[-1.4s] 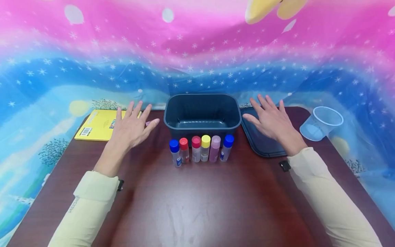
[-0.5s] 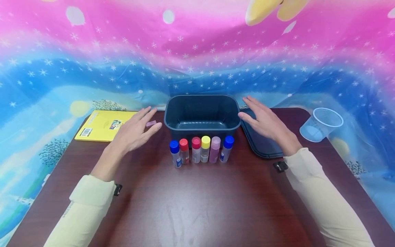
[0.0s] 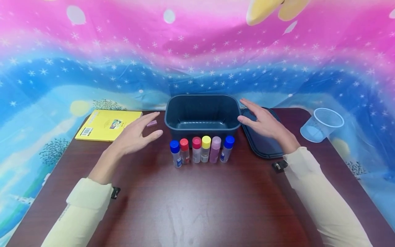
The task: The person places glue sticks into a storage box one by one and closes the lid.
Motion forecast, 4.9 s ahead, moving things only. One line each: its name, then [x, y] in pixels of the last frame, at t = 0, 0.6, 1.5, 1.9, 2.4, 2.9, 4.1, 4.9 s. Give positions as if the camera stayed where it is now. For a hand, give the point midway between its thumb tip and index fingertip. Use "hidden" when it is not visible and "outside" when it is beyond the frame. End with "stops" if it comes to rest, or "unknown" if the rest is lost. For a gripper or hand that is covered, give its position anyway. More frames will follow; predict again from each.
blue-capped glue stick: [177, 154] [177, 154] [177, 154] [177, 154] [173, 151] [165, 141] [164, 124] [170, 109]
left hand: [162, 122] [167, 133] [175, 145] [178, 146] [173, 144] [162, 133] [148, 115] [157, 103]

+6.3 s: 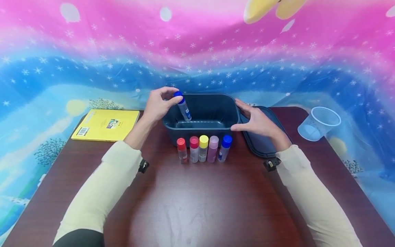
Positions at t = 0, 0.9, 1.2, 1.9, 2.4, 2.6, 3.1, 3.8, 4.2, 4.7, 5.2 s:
blue-capped glue stick: [183, 106] [191, 111] stops
left hand: [182, 93] [195, 100] [196, 102] [195, 101] [192, 98] [192, 99] [188, 103] [173, 110] [172, 123] [177, 138] [183, 142]

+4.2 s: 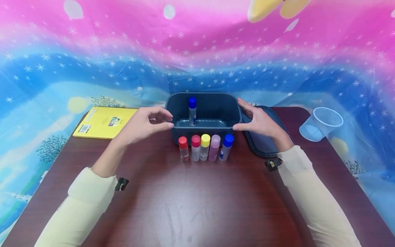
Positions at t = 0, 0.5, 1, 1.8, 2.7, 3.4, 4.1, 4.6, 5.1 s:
red-capped glue stick with red label: [184, 149] [184, 149] [184, 149] [180, 148] [171, 131] [165, 116] [179, 109] [184, 110] [188, 112]
left hand: [174, 122] [179, 136] [185, 141] [183, 143] [163, 120] [151, 106] [171, 99] [179, 99] [188, 103]

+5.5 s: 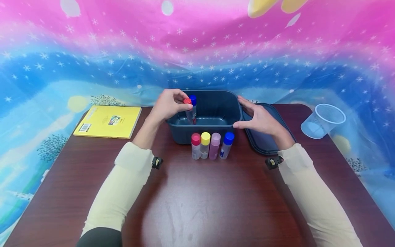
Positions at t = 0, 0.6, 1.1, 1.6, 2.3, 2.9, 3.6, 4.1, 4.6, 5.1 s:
crimson-capped frosted glue stick: [196, 146] [196, 146] [196, 146] [196, 146] [196, 146] [196, 146] [196, 146] [195, 146] [189, 141] [180, 125]
left hand: [193, 103] [197, 107] [195, 104] [194, 103] [196, 119] [196, 135] [198, 139] [198, 139] [190, 132] [171, 111]

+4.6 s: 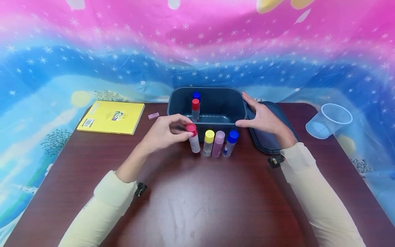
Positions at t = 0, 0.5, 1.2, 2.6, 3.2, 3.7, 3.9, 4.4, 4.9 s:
crimson-capped frosted glue stick: [193, 139] [184, 122] [183, 109] [194, 113] stops
left hand: [194, 130] [175, 108] [168, 99] [198, 106] [199, 111] [199, 112] [199, 110] [195, 109] [191, 105]

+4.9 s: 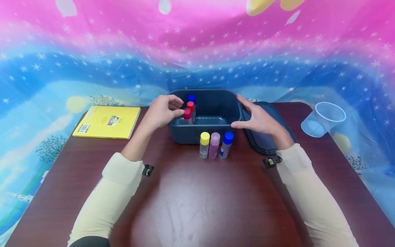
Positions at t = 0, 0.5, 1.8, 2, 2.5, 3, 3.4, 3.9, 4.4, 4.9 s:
blue-capped glue stick: [226, 145] [226, 145] [226, 145] [226, 145] [226, 144] [230, 142] [235, 135] [240, 127] [247, 120] [243, 109]
left hand: [186, 107] [173, 99] [168, 103] stops
right hand: [237, 108] [240, 108] [235, 136] [233, 137] [231, 138] [237, 136] [245, 129] [255, 121] [272, 113] [265, 101]

